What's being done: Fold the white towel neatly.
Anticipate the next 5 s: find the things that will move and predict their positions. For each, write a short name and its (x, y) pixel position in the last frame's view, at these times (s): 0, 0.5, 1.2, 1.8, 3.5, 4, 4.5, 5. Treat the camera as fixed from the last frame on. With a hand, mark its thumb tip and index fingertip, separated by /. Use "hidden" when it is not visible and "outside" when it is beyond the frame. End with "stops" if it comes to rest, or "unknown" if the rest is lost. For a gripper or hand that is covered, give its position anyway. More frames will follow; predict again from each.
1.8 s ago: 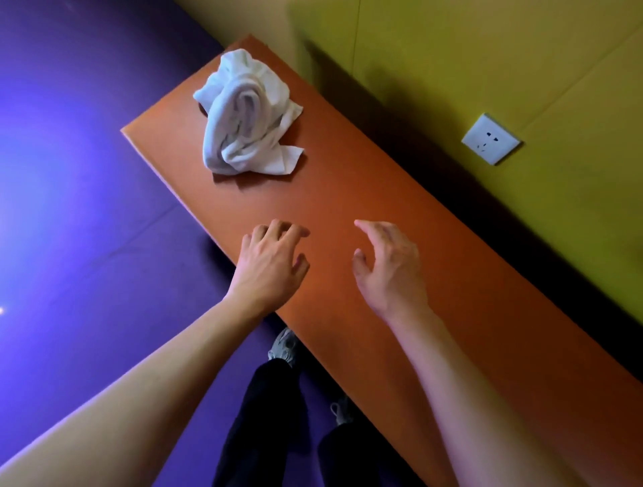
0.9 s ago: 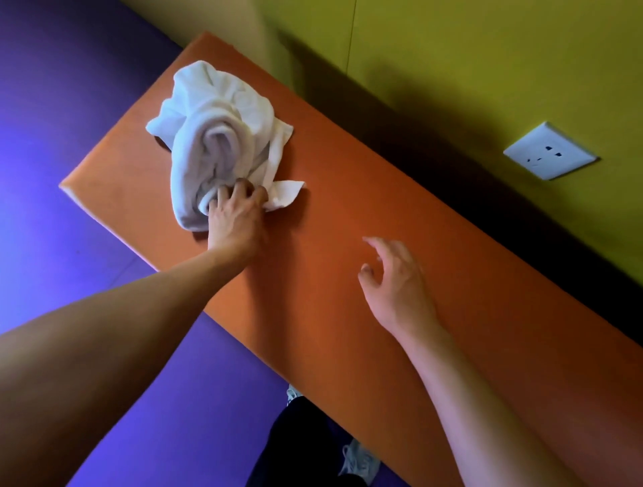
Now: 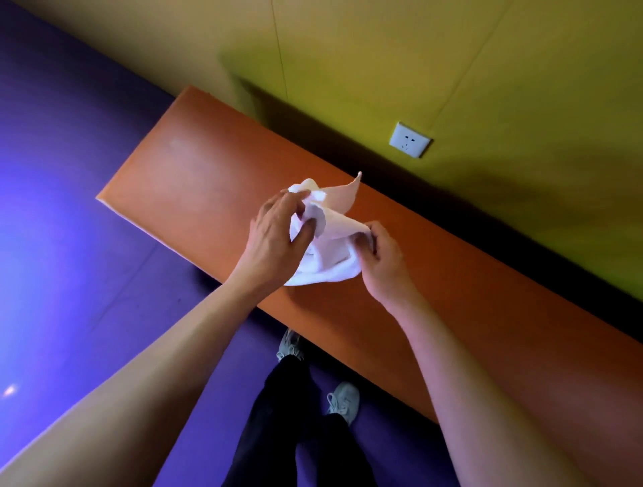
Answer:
white embossed towel: (327, 236) (392, 252) (603, 429) outside outside (483, 348) (522, 365) (466, 328)
left hand: (310, 220)/(304, 218) (339, 168)/(317, 188) outside (437, 380)/(396, 322) unknown
right hand: (351, 236)/(358, 245) (453, 264)/(458, 273) outside outside unknown

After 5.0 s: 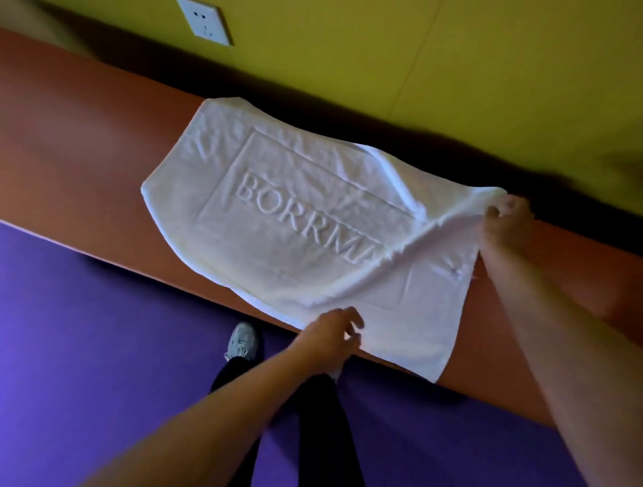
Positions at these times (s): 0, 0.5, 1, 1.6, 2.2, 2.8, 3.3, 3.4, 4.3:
white embossed towel: (316, 229) (309, 221) (292, 214) (284, 223) (284, 223) (291, 231) (295, 234) (281, 235) (212, 227)
left hand: (358, 338)/(363, 329) (158, 218)/(132, 209) (145, 199)/(134, 204) (157, 249)/(142, 216) (391, 398)/(405, 366) (417, 360)/(414, 349) (372, 342)/(372, 350) (331, 334)/(334, 345) (54, 260)/(68, 268)
right hand: (494, 210)/(502, 203) (291, 250)/(294, 230) (278, 248)/(287, 227) (296, 262)/(301, 236) (424, 264)/(428, 243) (463, 203)/(460, 208) (451, 167)/(448, 171) (422, 151)/(419, 150) (163, 58)/(154, 54)

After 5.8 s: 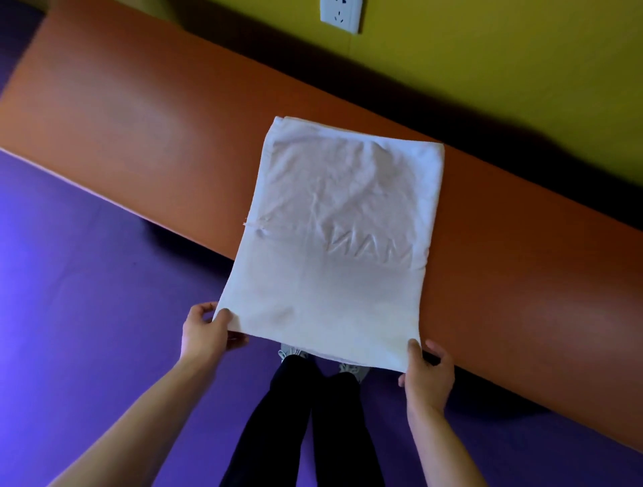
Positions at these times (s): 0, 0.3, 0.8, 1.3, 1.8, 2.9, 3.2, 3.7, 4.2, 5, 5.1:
white embossed towel: (340, 241) (351, 208) (352, 193) (349, 186) (355, 185) (398, 231) (398, 242) (395, 245) (387, 231) (426, 261) (450, 276)
left hand: (226, 313)/(222, 305) (233, 251)/(240, 245) (252, 129)/(256, 137) (318, 183)/(324, 163) (350, 248)/(356, 225) (330, 310)/(347, 292) (340, 286)/(340, 277) (339, 195)/(331, 221) (345, 196)/(334, 187) (385, 238)/(372, 224) (407, 250)/(393, 231)
right hand: (415, 340)/(426, 340) (453, 268)/(446, 273) (450, 154)/(446, 162) (419, 174)/(444, 156) (417, 196)/(427, 167) (400, 346)/(410, 305) (423, 340)/(426, 324) (449, 252)/(446, 254) (447, 213)/(448, 221) (465, 285)/(464, 288) (488, 304)/(487, 305)

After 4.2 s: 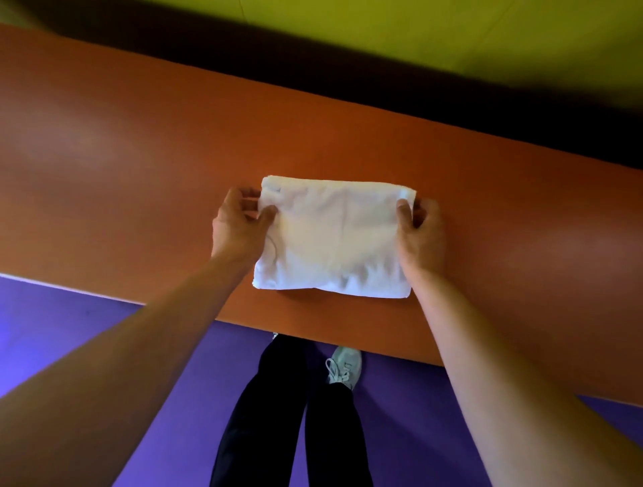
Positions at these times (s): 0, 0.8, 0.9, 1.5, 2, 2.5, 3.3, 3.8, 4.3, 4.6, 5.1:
white embossed towel: (335, 237) (377, 269) (404, 282) outside outside outside outside outside outside stops
left hand: (272, 206)/(258, 196) (329, 251)/(311, 235) (358, 262)/(338, 239) (640, 453)/(585, 404) outside outside outside outside outside outside outside
right hand: (402, 199)/(406, 206) (437, 287)/(437, 289) (467, 306)/(467, 306) outside outside outside outside outside outside outside outside

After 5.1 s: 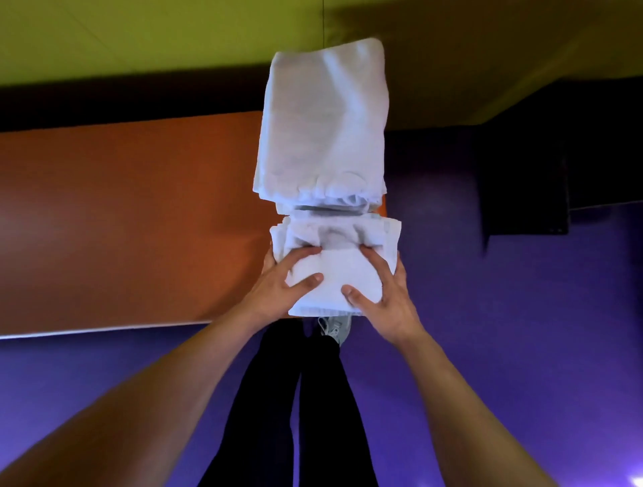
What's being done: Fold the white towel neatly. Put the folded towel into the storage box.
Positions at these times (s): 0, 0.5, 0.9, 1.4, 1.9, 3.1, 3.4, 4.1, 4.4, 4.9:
stack of small folded white towels: (336, 264) (335, 265) (361, 287) (373, 290) (480, 281) outside outside (563, 161) (563, 164) (548, 161)
left hand: (326, 277)/(322, 250) (314, 274)/(323, 256) (348, 294)/(351, 274) (366, 299)/(365, 280) (466, 291)/(475, 270) outside outside (560, 162)/(560, 150) (556, 167)/(557, 153) (555, 162)/(534, 180)
right hand: (343, 289)/(362, 247) (356, 281)/(362, 252) (386, 298)/(394, 276) (405, 300)/(409, 276) (515, 300)/(528, 273) outside outside (582, 163)/(579, 147) (593, 137)/(593, 130) (555, 157)/(550, 136)

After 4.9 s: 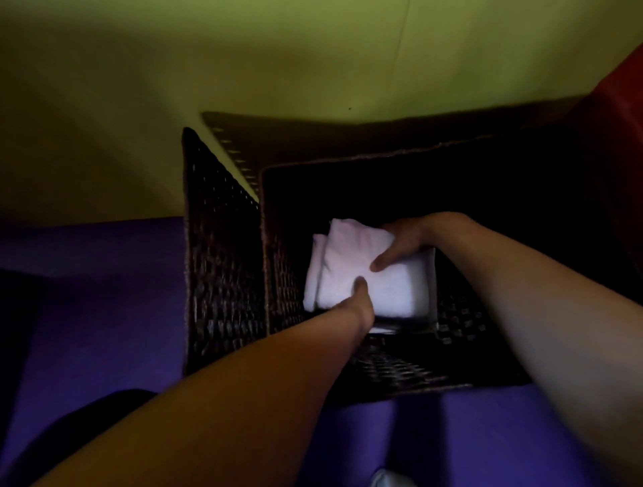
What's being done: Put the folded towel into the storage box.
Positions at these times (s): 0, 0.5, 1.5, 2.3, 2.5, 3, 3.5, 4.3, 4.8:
stack of small folded white towels: (370, 273) (354, 278) (377, 292) (355, 285) stops
left hand: (358, 278)/(344, 309) (343, 246)/(308, 245) (322, 268)/(281, 219) unknown
right hand: (369, 268)/(374, 230) (353, 298)/(368, 305) (414, 250)/(429, 237) (340, 373)/(358, 156) unknown

